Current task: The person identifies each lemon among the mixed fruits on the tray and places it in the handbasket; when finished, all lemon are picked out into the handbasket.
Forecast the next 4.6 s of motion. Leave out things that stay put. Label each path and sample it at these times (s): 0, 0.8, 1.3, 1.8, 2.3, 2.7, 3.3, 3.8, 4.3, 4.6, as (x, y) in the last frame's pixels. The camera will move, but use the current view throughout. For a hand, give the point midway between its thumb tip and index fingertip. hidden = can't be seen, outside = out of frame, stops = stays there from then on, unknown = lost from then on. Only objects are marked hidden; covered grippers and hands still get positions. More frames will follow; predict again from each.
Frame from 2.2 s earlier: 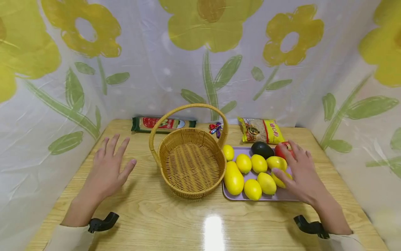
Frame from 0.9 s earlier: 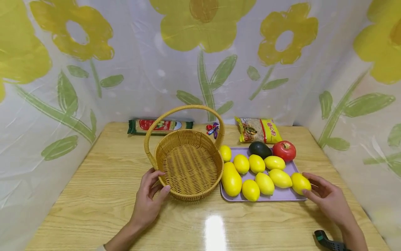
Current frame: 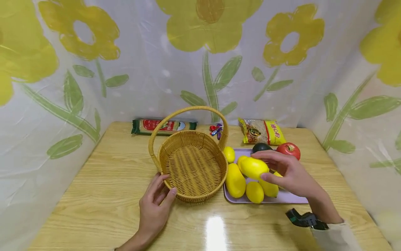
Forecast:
yellow lemon: (254, 168) (180, 152) stops
yellow lemon: (229, 155) (229, 155) (229, 155) (228, 154) (235, 148) (212, 175) (198, 176) stops
right hand: (251, 165) (216, 165) (229, 153) (221, 152) (231, 147) (210, 172) (239, 174) (290, 173) (281, 180) (285, 177)

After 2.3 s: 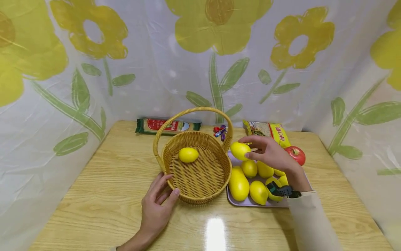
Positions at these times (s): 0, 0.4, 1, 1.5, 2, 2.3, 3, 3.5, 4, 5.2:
yellow lemon: (241, 151) (219, 177) (200, 165) stops
yellow lemon: (291, 184) (291, 184) (291, 184) (291, 184) (291, 186) (294, 184) (232, 175) (199, 189) (184, 173) (184, 173)
right hand: (236, 149) (214, 173) (243, 176) (295, 177) (285, 183) (289, 180) (227, 171) (198, 182) (243, 175) (280, 170)

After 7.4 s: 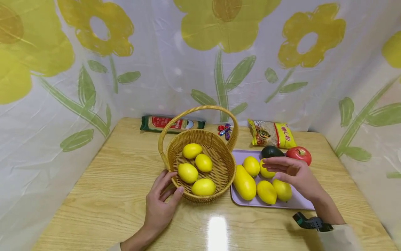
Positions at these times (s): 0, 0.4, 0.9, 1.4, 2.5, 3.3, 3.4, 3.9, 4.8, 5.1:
yellow lemon: (283, 190) (283, 190) (285, 188) (264, 172) (217, 176) stops
yellow lemon: (268, 169) (268, 169) (268, 169) hidden hidden (267, 167) (267, 168) (269, 162) (198, 186) (203, 188)
right hand: (264, 166) (286, 182) (278, 182) (259, 169) (236, 165) (263, 166) (260, 166) (262, 161) (195, 181) (213, 176)

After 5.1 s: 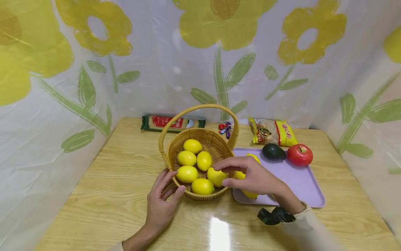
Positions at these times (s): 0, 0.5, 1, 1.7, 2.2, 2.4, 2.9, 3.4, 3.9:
yellow lemon: (278, 188) (278, 188) (277, 188) (264, 169) (226, 159) (219, 157) stops
yellow lemon: (253, 161) (253, 161) (253, 161) (253, 161) (253, 161) (253, 161) (252, 163) (253, 160) (232, 165)
right hand: (214, 175) (275, 180) (278, 187) (259, 168) (226, 159) (235, 159) (248, 159) (246, 157) (226, 162)

